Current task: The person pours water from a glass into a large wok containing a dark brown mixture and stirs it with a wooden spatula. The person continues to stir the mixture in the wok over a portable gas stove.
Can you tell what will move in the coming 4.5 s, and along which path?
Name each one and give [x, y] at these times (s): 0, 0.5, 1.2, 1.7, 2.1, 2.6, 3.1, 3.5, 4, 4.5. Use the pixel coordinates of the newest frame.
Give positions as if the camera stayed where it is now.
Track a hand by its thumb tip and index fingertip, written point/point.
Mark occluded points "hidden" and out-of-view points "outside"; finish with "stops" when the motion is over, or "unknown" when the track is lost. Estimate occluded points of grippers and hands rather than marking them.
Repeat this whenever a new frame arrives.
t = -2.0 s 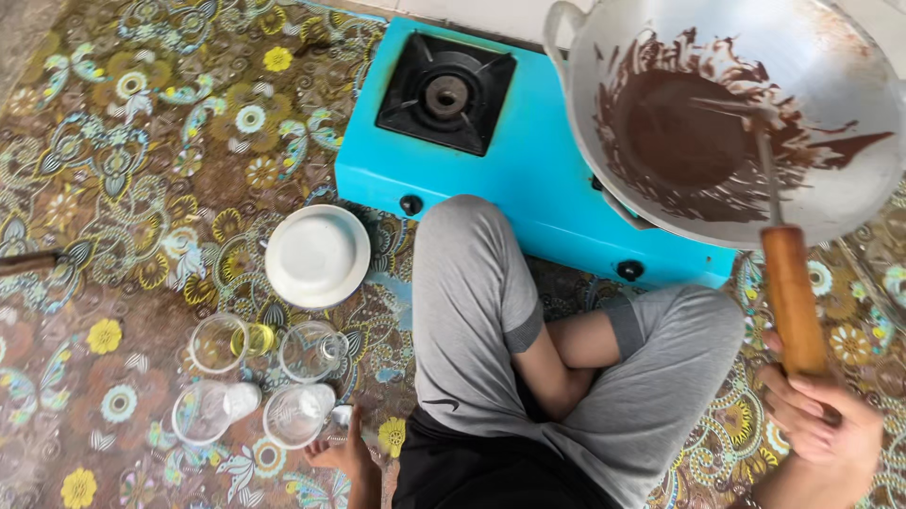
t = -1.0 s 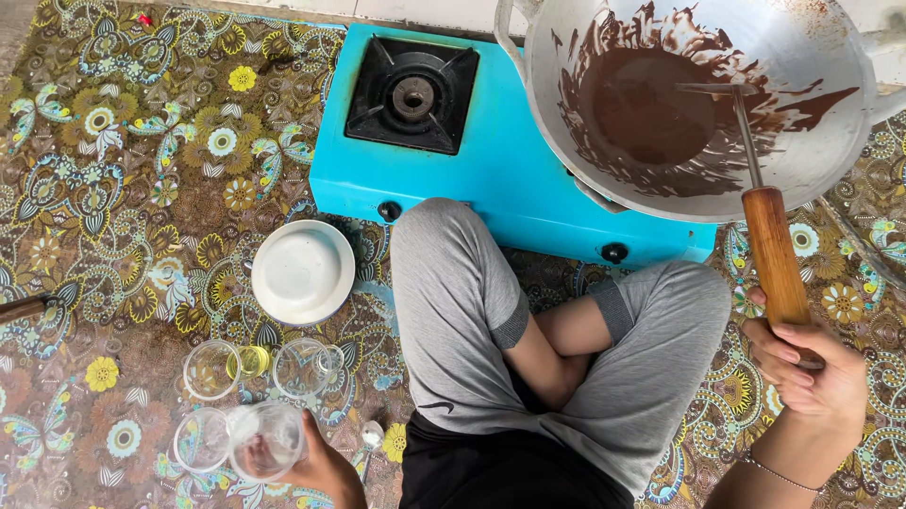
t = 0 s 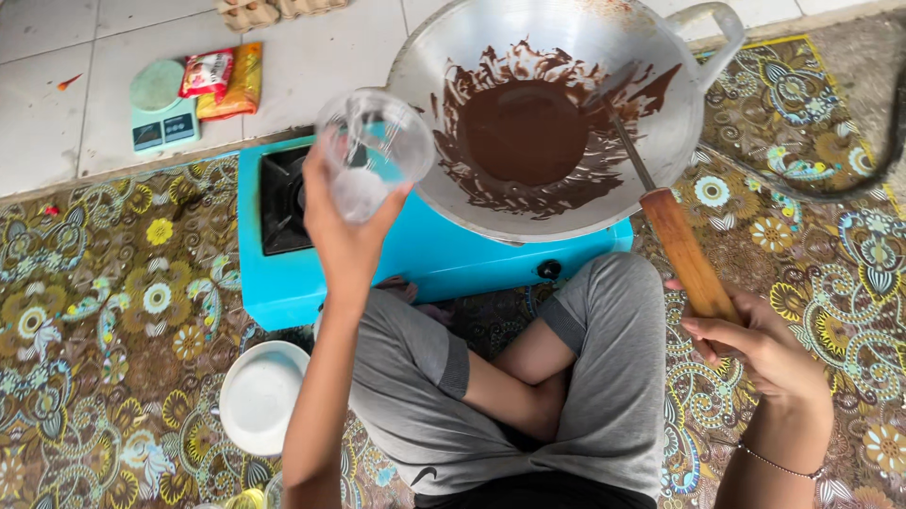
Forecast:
clear plastic cup of white powder: [371, 153] [457, 76] [463, 75] [467, 79] [469, 83] [472, 84] stops
metal spatula with wooden handle: [660, 202] [660, 192] [652, 196] [649, 201] [638, 186] [586, 169] [582, 171] [575, 185] [575, 189] [584, 192]
left hand: [408, 183]/[330, 132] [468, 111]/[446, 38] [461, 102]/[484, 36] [468, 110]/[489, 42] [465, 109]/[492, 48] [458, 103]/[497, 49] [457, 107]/[498, 57] stops
right hand: [688, 329]/[667, 287] [690, 323]/[670, 282] [683, 320]/[667, 284] [679, 323]/[664, 289] [705, 249]/[710, 205] [638, 212]/[608, 170] [639, 205]/[604, 182] [626, 218]/[600, 183] [629, 222]/[602, 188] [645, 230]/[599, 189]

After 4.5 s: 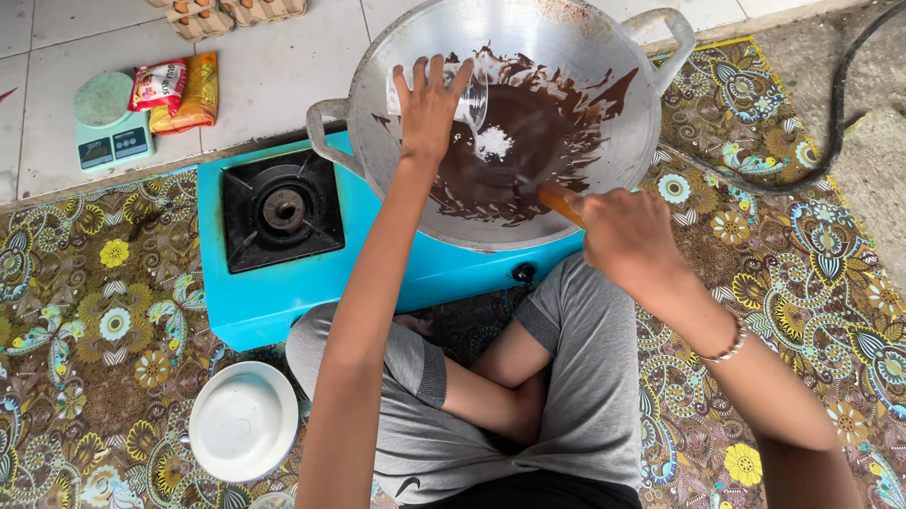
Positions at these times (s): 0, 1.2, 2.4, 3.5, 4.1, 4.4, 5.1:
metal spatula with wooden handle: [551, 195] [544, 179] [560, 187] [554, 191] [567, 182] [564, 201] [570, 171]
right hand: [611, 230]/[565, 191] [605, 212]/[566, 181] [631, 210]/[581, 182] [626, 203]/[576, 175] [634, 192]/[590, 174] [644, 220]/[596, 192] [648, 185]/[597, 170]

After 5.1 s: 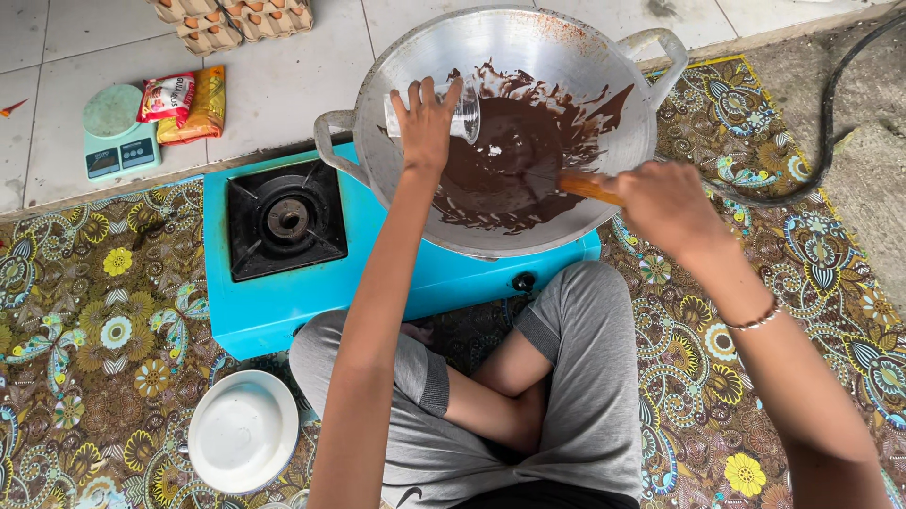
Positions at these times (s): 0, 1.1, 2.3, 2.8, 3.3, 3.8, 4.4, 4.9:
metal spatula with wooden handle: [569, 181] [554, 192] [542, 188] [549, 184] [558, 203] [534, 205] [544, 159] [556, 189]
left hand: [424, 118]/[455, 79] [428, 126]/[460, 78] [419, 110]/[449, 76] [441, 110]/[478, 79] [444, 110]/[481, 79] [435, 103]/[472, 72] [421, 106]/[458, 66] [422, 115]/[461, 69]
right hand: [644, 194]/[595, 180] [624, 217]/[580, 185] [590, 216]/[558, 184] [594, 214]/[563, 188] [604, 235]/[559, 202] [577, 228]/[549, 198] [583, 187]/[572, 151] [611, 213]/[575, 185]

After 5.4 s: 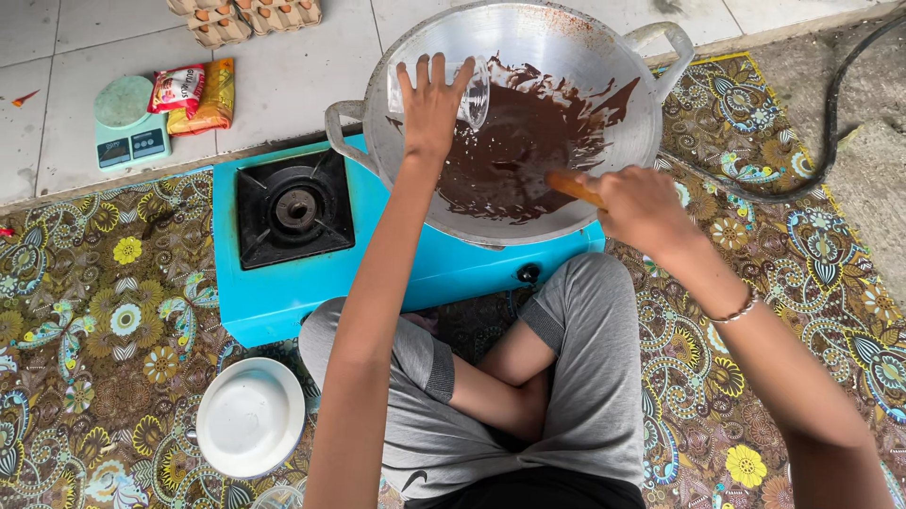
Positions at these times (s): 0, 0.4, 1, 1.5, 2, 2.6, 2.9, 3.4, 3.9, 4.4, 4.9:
metal spatula with wooden handle: [561, 181] [574, 196] [499, 197] [539, 178] [542, 122] [527, 172] [542, 190] [556, 184] [559, 217] [553, 187] [561, 174]
left hand: [429, 105]/[468, 58] [421, 94]/[460, 50] [406, 85]/[445, 33] [424, 108]/[440, 40] [433, 109]/[440, 41] [430, 114]/[440, 45] [434, 117]/[444, 48] [435, 117]/[444, 51] [439, 115]/[446, 46] [435, 118]/[447, 53] [433, 118]/[454, 59]
right hand: [612, 209]/[579, 178] [651, 213]/[605, 176] [533, 227]/[526, 215] [587, 208]/[554, 169] [581, 122]/[590, 139] [567, 207]/[552, 185] [588, 216]/[557, 191] [604, 206]/[593, 178] [633, 264]/[584, 225] [602, 222]/[578, 187] [601, 200]/[582, 167]

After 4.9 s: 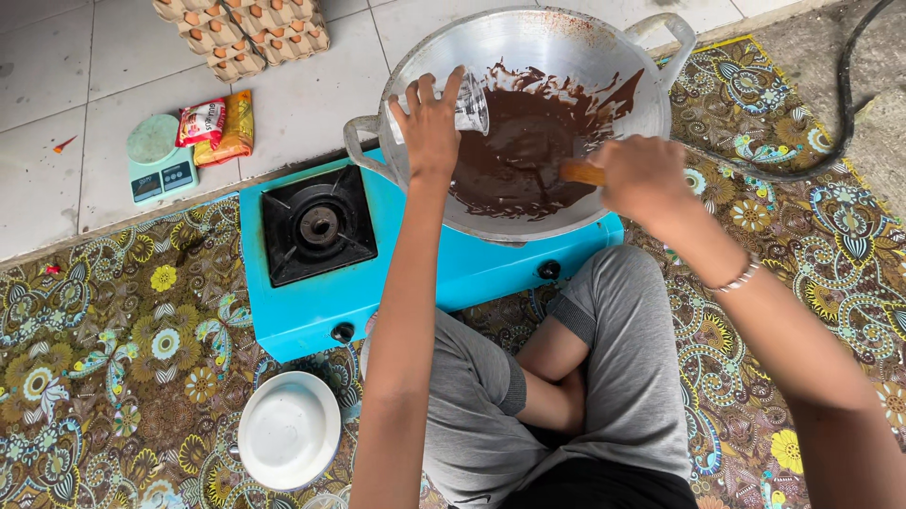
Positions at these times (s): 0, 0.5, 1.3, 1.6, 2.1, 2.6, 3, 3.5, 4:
metal spatula with wooden handle: [572, 170] [561, 173] [559, 186] [533, 204] [531, 224] [525, 231] [537, 220] [528, 229] [532, 211]
left hand: [442, 129]/[458, 70] [437, 128]/[459, 70] [442, 131]/[452, 69] [435, 131]/[448, 70] [428, 132]/[442, 73] [430, 133]/[443, 73] [429, 133]/[442, 72] [423, 131]/[440, 73] [421, 130]/[441, 73]
right hand: [614, 192]/[592, 162] [607, 195]/[585, 184] [634, 203]/[589, 174] [598, 235]/[563, 212] [596, 271]/[561, 230] [586, 278]/[556, 243] [599, 265]/[540, 208] [585, 280]/[541, 228] [585, 247]/[553, 213]

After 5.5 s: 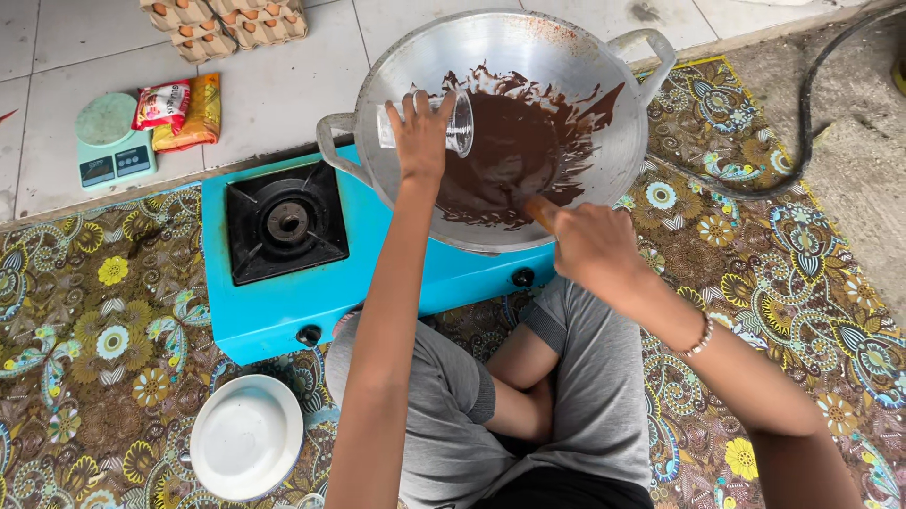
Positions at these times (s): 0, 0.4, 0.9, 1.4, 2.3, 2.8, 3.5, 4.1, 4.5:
clear plastic cup of white powder: [429, 123] [438, 123] [447, 127] [442, 117] [430, 115] [428, 122] stops
metal spatula with wooden handle: [538, 208] [535, 209] [533, 209] [530, 213] [542, 198] [532, 216] [527, 183] [542, 188] [536, 179]
left hand: [423, 132]/[448, 94] [433, 137]/[459, 103] [444, 125]/[466, 102] [433, 129]/[458, 81] [434, 135]/[441, 75] [443, 145]/[443, 85] stops
right hand: [577, 244]/[533, 206] [569, 244]/[564, 239] [581, 246]/[557, 208] [571, 244]/[551, 214] [579, 242]/[535, 187] [570, 266]/[526, 208] [560, 219]/[544, 185] [571, 234]/[546, 187] [571, 212]/[559, 190]

